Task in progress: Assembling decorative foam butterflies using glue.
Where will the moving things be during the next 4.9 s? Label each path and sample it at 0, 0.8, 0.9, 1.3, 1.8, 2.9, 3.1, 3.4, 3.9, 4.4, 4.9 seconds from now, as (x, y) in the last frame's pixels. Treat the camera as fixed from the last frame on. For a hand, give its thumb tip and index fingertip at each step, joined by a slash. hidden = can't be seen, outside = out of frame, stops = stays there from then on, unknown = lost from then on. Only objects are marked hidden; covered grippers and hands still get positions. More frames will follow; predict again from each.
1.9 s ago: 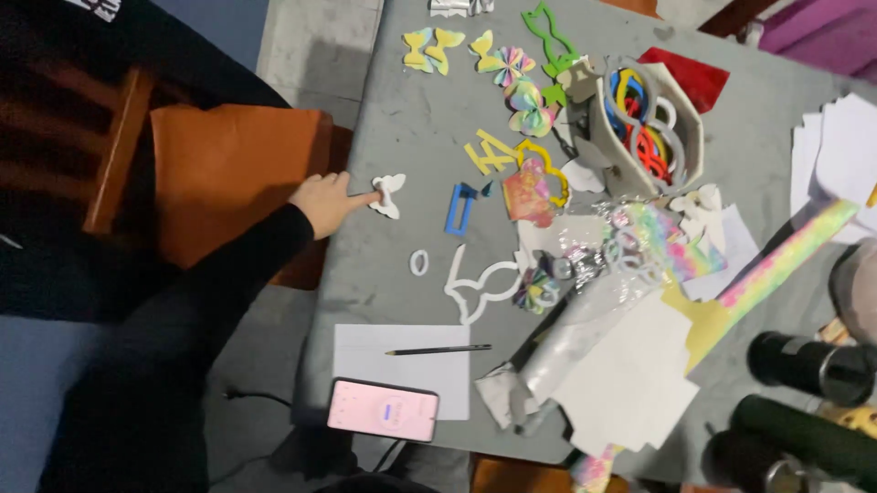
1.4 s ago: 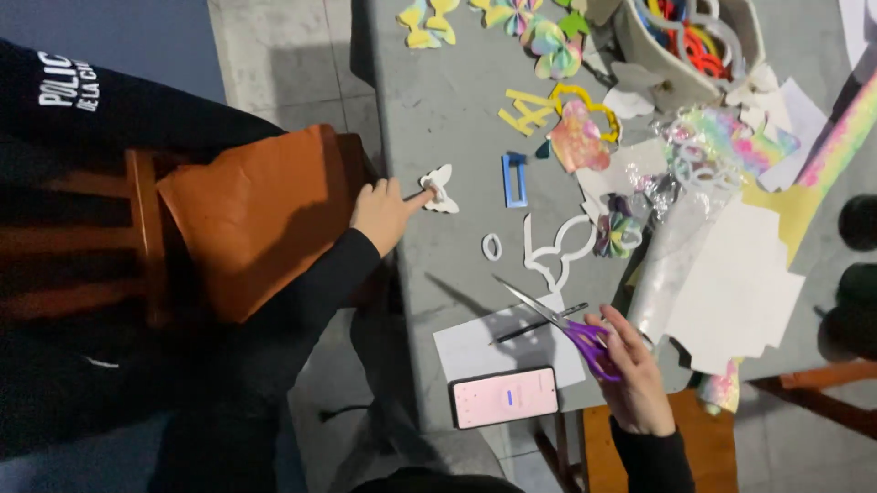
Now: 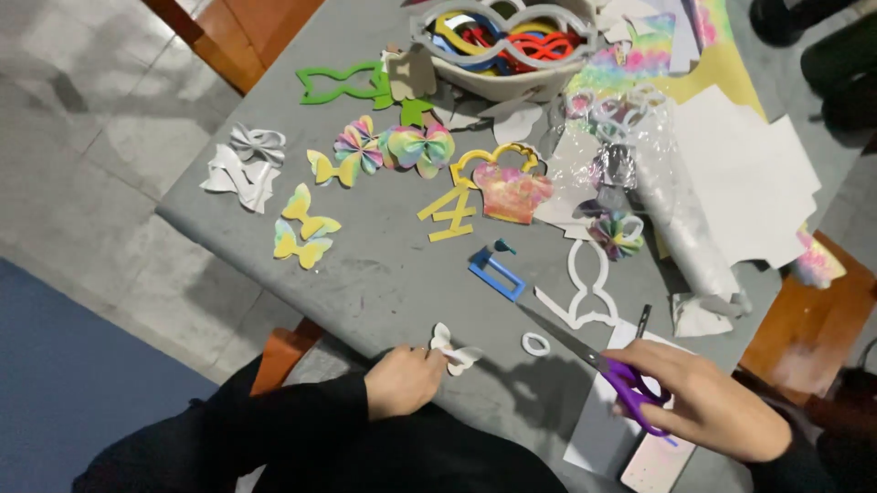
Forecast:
purple-handled scissors: (606, 366) (634, 380) (628, 379) (609, 391) stops
yellow foam strip: (449, 214) (449, 214) (449, 214) (449, 214) (449, 214) (449, 214) (449, 214) (478, 205) (435, 414) (472, 368) (474, 375)
teal glue tube: (499, 249) (499, 249) (499, 249) (499, 249) (499, 249) (499, 249) (499, 249) (499, 249) (499, 249) (499, 249) (537, 218)
left hand: (430, 376)/(441, 355) (473, 319)/(508, 307) (474, 318)/(508, 307) (483, 320)/(502, 311) (484, 325)/(499, 315) (493, 166)/(480, 163) (498, 161)/(484, 141) (463, 142)/(473, 148) (493, 249)/(501, 250) (528, 244)/(532, 239) (518, 178)/(528, 179)
right hand: (620, 402)/(597, 360) (626, 410)/(656, 376) (625, 410)/(650, 372) (553, 358)/(549, 338) (494, 337)/(508, 319) (574, 352)/(566, 346) (579, 358)/(572, 351) (581, 353)/(575, 346) (536, 301)/(548, 276) (536, 256)/(549, 250) (555, 181)/(562, 177)

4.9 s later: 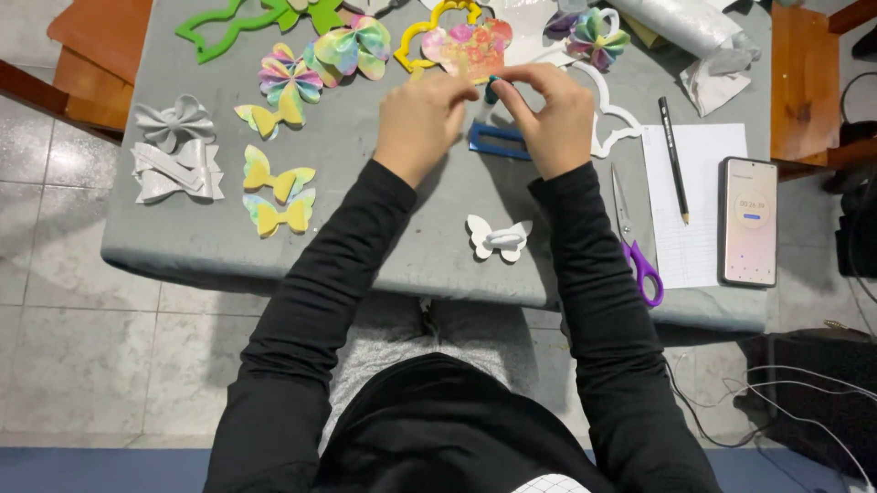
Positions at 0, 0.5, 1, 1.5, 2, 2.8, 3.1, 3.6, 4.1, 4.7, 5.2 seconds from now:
yellow foam strip: (492, 175) (493, 195) (494, 215) (487, 232) (480, 247) (502, 263) stops
teal glue tube: (492, 92) (602, 81) (569, 237) (555, 251) (512, 267) (600, 237) (591, 227) (583, 242) stops
left hand: (459, 101)/(470, 98) (502, 114)/(485, 88) (490, 236)/(480, 179) (500, 232)/(510, 227) (498, 231)/(499, 222) (509, 249)/(511, 244) (515, 249)/(514, 244) (515, 255)/(519, 253) (517, 258)/(521, 257) (518, 255)/(522, 254) (524, 255)/(517, 266)
right hand: (496, 82)/(501, 76) (606, 81)/(613, 70) (588, 229)/(584, 225) (574, 235)/(572, 229) (507, 266)/(506, 258) (639, 231)/(620, 222) (623, 224)/(607, 214) (609, 247)/(604, 234) (609, 246)/(602, 236) (604, 246)/(598, 238) (601, 246)/(597, 238)

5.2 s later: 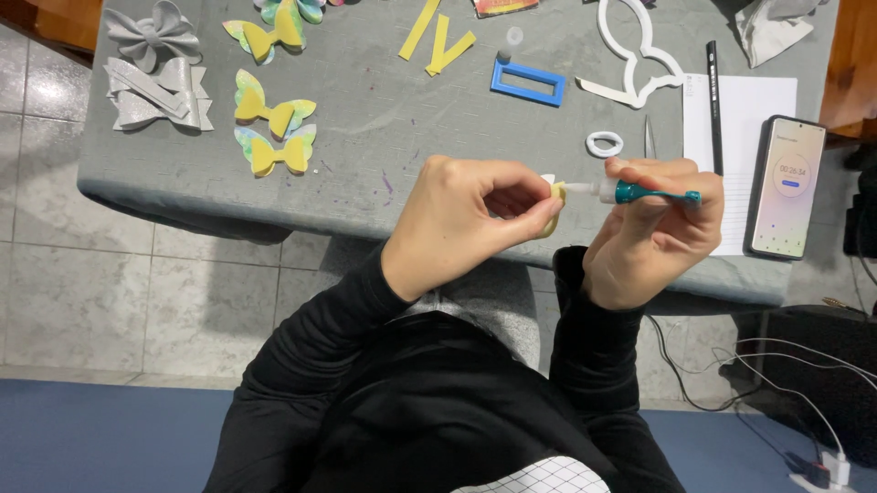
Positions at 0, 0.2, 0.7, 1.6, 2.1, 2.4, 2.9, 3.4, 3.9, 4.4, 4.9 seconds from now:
foam butterfly with white hair tie: (547, 183) (547, 183) (547, 183) (547, 183) (547, 183) (547, 183) (547, 183) (547, 183) (529, 194) (530, 206) (538, 210)
yellow foam strip: (556, 205) (554, 206) (557, 207) (538, 197) (480, 185) (487, 183) (533, 168) (581, 194) (592, 174) (568, 160) (559, 152)
teal glue tube: (628, 192) (628, 190) (626, 201) (631, 153) (550, 21) (532, 33) (532, 24) stops
left hand: (562, 203)/(552, 215) (560, 204)/(553, 213) (560, 205)/(558, 205) (542, 196)/(536, 193) (479, 180)/(477, 178) (487, 180)/(482, 180) (527, 174)/(531, 162) (582, 198)/(586, 184) (500, 225)/(504, 183) (505, 227)/(509, 194) (514, 225)/(520, 201)
right hand: (657, 194)/(645, 188) (661, 193)/(651, 185) (654, 210)/(647, 196) (641, 149)/(645, 139) (553, 15)/(554, 13) (532, 31)/(531, 26) (572, 140)/(545, 130) (574, 214)/(589, 204) (595, 189)/(599, 178) (545, 187)/(566, 162) (540, 186)/(556, 154)

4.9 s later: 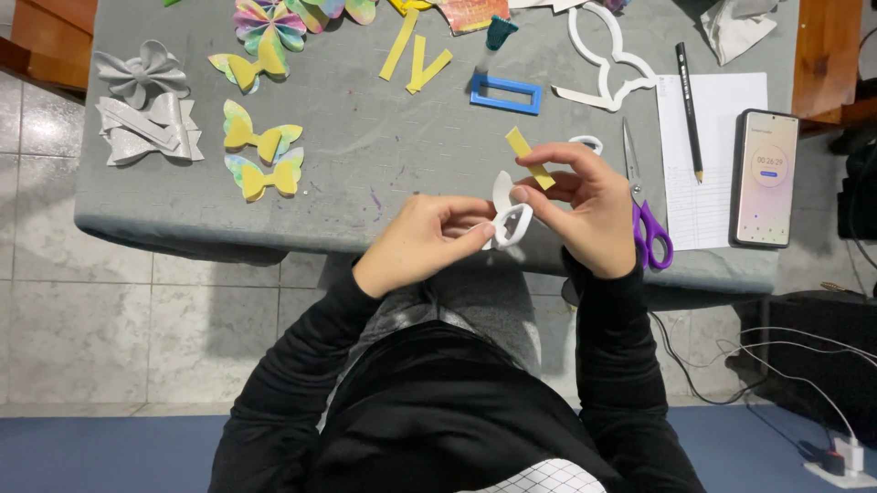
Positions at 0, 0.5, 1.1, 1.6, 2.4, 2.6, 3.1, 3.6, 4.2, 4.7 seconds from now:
foam butterfly with white hair tie: (507, 215) (506, 197) (502, 201) (503, 201) (499, 200) (496, 201) (489, 187) (473, 187) (455, 162) (443, 172)
yellow foam strip: (530, 157) (576, 205) (536, 215) (533, 212) (531, 212) (531, 209) (522, 192) (506, 193) (492, 166) (481, 179)
left hand: (493, 231)/(499, 207) (491, 215)/(497, 191) (497, 218)/(500, 189) (499, 216)/(503, 189) (497, 204)/(496, 187) (496, 202)/(496, 186) (488, 185)/(486, 173) (474, 190)/(471, 179) (469, 166)/(460, 161) (454, 175)/(447, 169)
right hand: (516, 192)/(529, 160) (571, 203)/(583, 197) (518, 208)/(549, 192) (512, 204)/(543, 191) (506, 205)/(537, 190) (513, 203)/(541, 186) (527, 192)/(548, 173) (512, 196)/(516, 189) stops

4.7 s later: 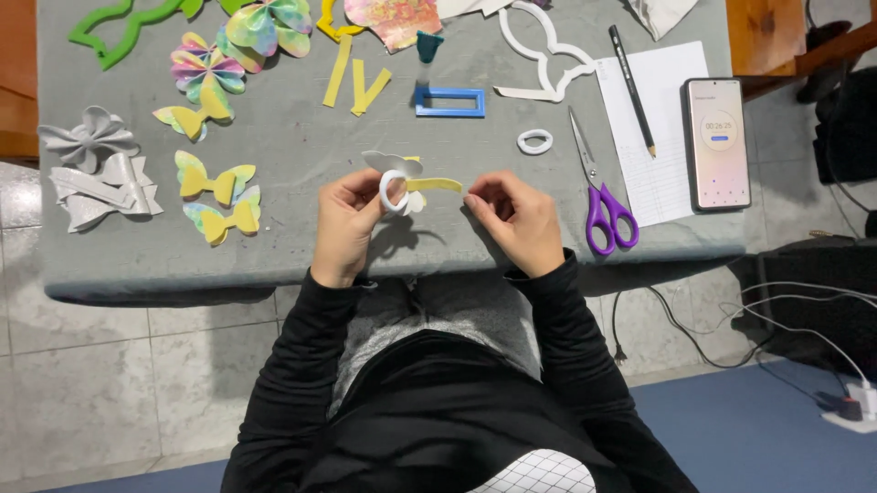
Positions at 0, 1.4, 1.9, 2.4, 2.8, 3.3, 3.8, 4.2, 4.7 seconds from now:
right hand: (468, 199)/(473, 192) (465, 203)/(470, 198) (464, 200)/(472, 188) (464, 200)/(473, 188) (464, 200)/(474, 184) (462, 200)/(474, 183) (462, 201)/(472, 190) (462, 204)/(478, 176) (461, 204)/(482, 166)

